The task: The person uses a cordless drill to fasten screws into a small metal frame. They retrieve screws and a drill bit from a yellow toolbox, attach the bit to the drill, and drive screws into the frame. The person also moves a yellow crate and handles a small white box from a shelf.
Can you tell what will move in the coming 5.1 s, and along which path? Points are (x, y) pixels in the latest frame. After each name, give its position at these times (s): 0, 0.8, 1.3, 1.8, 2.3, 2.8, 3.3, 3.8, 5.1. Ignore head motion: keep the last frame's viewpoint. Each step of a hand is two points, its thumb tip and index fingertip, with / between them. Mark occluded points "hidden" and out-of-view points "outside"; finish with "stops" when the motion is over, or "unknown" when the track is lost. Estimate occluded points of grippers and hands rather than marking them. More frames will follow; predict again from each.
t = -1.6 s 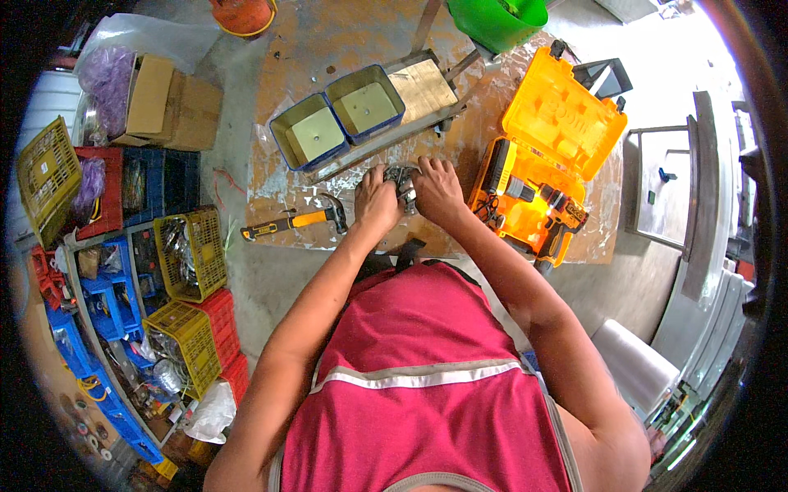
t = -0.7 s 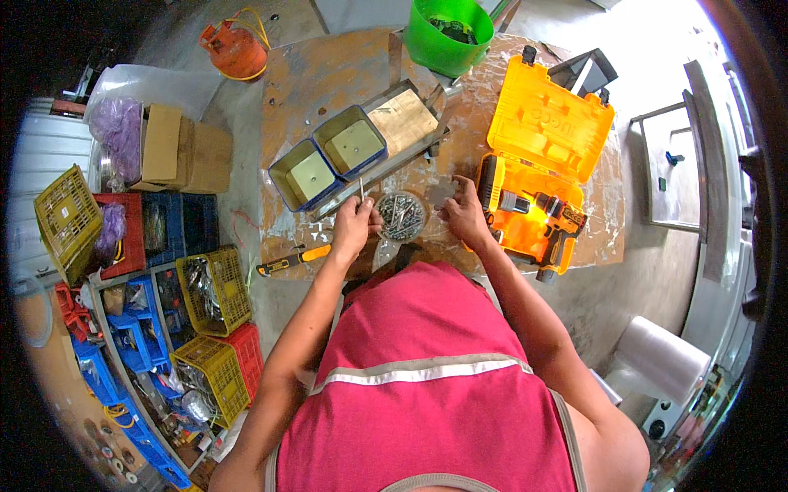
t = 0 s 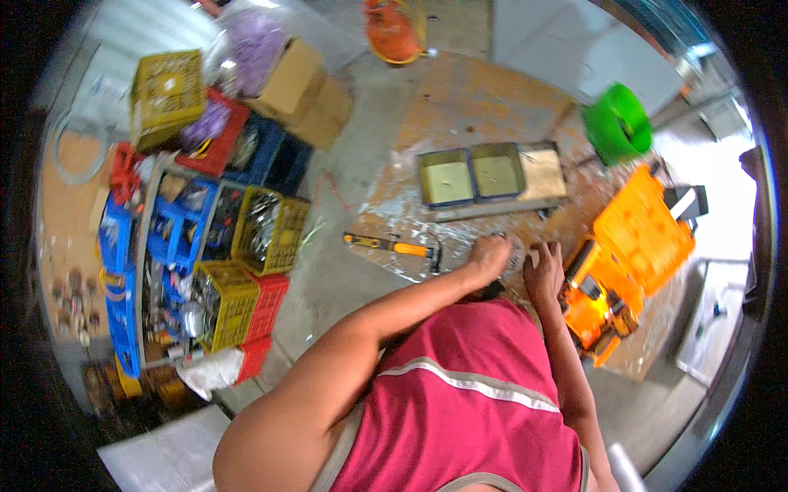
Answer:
bunch of long metal screws: (502, 237) (479, 234) (490, 239) (500, 244) (453, 238) (460, 240) (459, 249) hidden (470, 243)
left hand: (501, 249)/(500, 239) (480, 240)/(482, 244) (491, 249)/(489, 244) (501, 253)/(504, 259) (452, 247)/(449, 241) (457, 247)/(451, 239) (454, 255)/(450, 253) (473, 254)/(476, 253) (464, 251)/(462, 241)
right hand: (530, 260)/(537, 246) (523, 257)/(524, 250) (547, 290)/(552, 285) (556, 282)/(560, 275) (537, 283)/(541, 276) (503, 261)/(503, 257) (507, 257)/(509, 248) (475, 267)/(483, 254) (538, 384)/(545, 372)

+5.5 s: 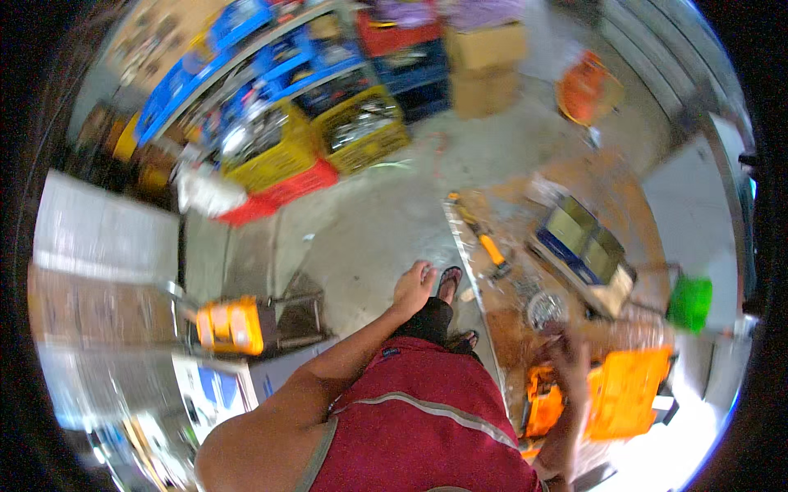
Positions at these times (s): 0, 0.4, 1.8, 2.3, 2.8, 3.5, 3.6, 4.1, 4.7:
left hand: (436, 273)/(427, 265) (385, 320)/(377, 321) (250, 262)/(253, 264) (229, 231)/(231, 232) (265, 234)/(266, 236) (267, 249)/(264, 250) (265, 247)/(263, 249) (263, 241)/(259, 242) (269, 200)/(274, 193)
right hand: (548, 343)/(545, 328) (443, 315)/(439, 299) (229, 149)/(230, 147) (260, 170)/(266, 167) (294, 206)/(316, 197) (294, 207)/(313, 197) (295, 210)/(314, 200) (296, 212)/(314, 207) (297, 210)/(313, 209)

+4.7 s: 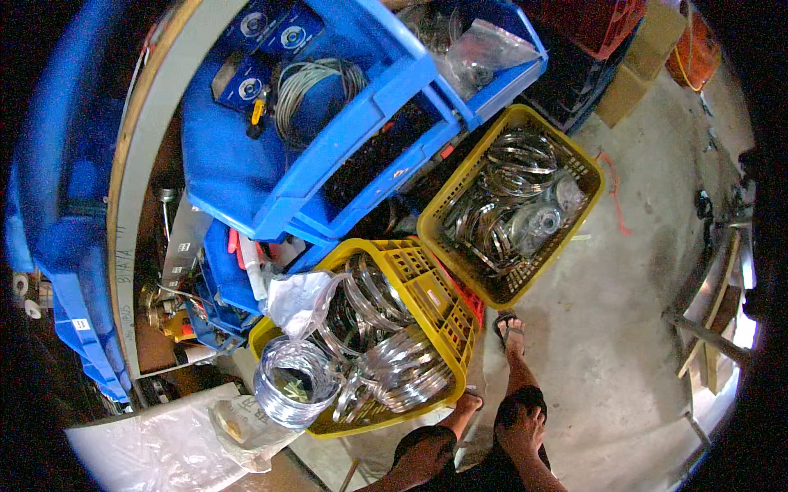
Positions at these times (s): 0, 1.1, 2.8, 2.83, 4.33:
small clear square plastic container: hidden hidden (378, 257) (385, 272) (412, 302)
small white plastic bag: hidden hidden (374, 242) (381, 258) (385, 295)
left hand: (450, 449)/(444, 426) (249, 23)/(217, 36) (402, 348)/(247, 240) (405, 366)/(252, 254) (303, 340)/(316, 296)
right hand: (502, 428)/(522, 408) (500, 403)/(518, 386) (517, 384)/(530, 353) (521, 381)/(531, 340) (412, 348)/(469, 274)

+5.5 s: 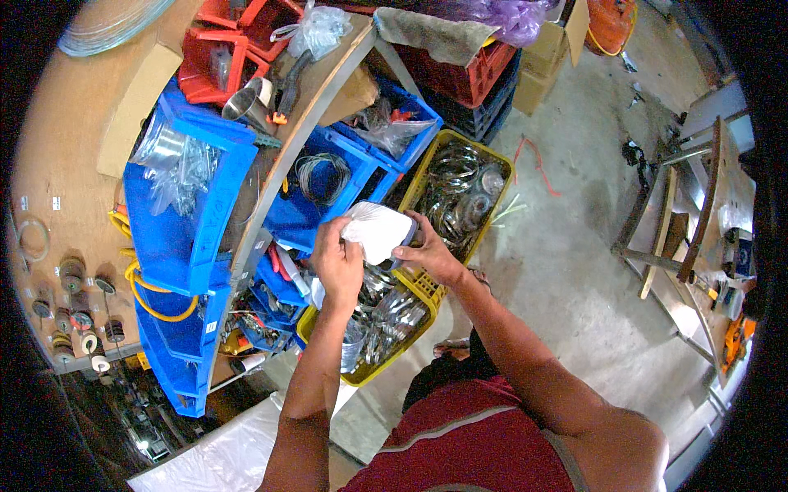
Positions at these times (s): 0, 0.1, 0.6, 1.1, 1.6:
small clear square plastic container: (389, 237) (392, 238) (405, 211) (431, 230) (467, 244)
small white plastic bag: (377, 230) (375, 225) (332, 194) (310, 188) hidden
left hand: (347, 238)/(345, 221) (345, 234)/(343, 218) (302, 207)/(299, 194) (291, 199)/(281, 193) (258, 154)/(245, 156)
right hand: (394, 251)/(404, 214) (399, 241)/(407, 210) (416, 230)/(437, 194) (448, 247)/(462, 218) (482, 256)/(493, 231)

